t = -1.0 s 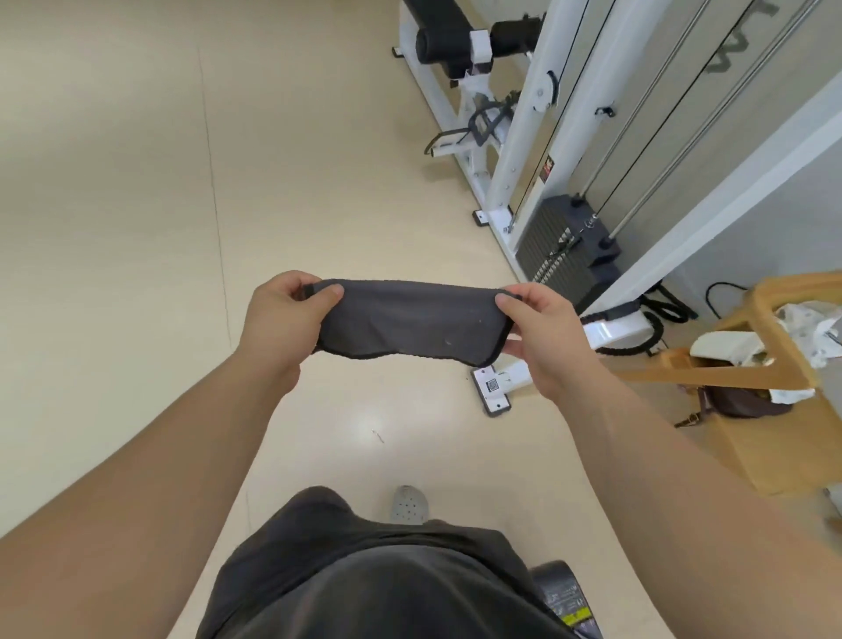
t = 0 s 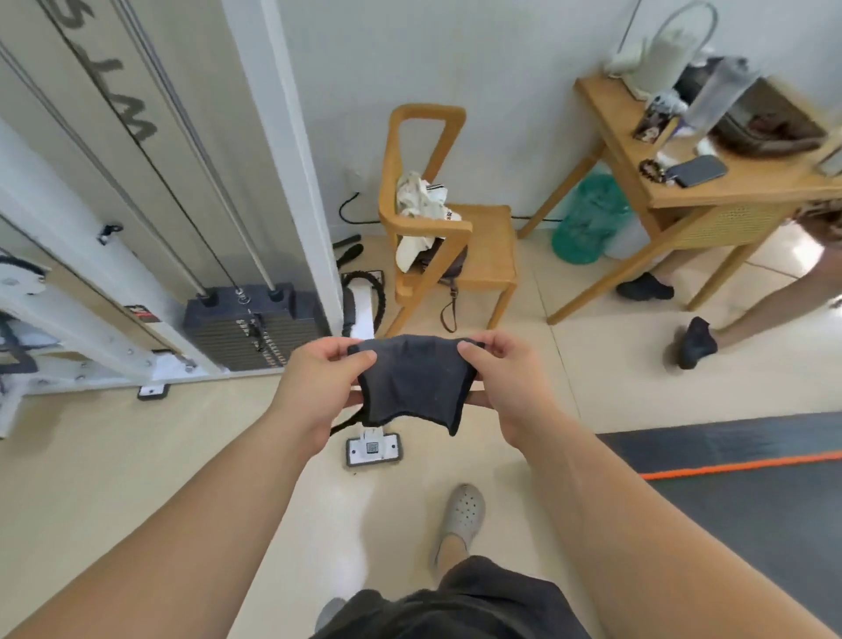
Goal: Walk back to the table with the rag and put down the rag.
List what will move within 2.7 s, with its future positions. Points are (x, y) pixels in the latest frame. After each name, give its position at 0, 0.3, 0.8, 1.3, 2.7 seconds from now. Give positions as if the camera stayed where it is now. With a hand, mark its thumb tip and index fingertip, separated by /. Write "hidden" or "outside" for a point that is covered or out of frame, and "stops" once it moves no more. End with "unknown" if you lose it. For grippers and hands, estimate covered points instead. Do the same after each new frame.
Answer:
dark grey and yellow rag: (416, 379) (531, 297) (625, 195) (679, 128) (783, 155)
left hand: (368, 355)/(373, 349) (512, 271)/(519, 268) (632, 185)/(632, 182) (683, 99)/(694, 103) (759, 147)/(758, 144)
right hand: (464, 347)/(460, 347) (557, 274)/(552, 276) (676, 168)/(635, 179) (708, 119)/(691, 130) (798, 147)/(795, 153)

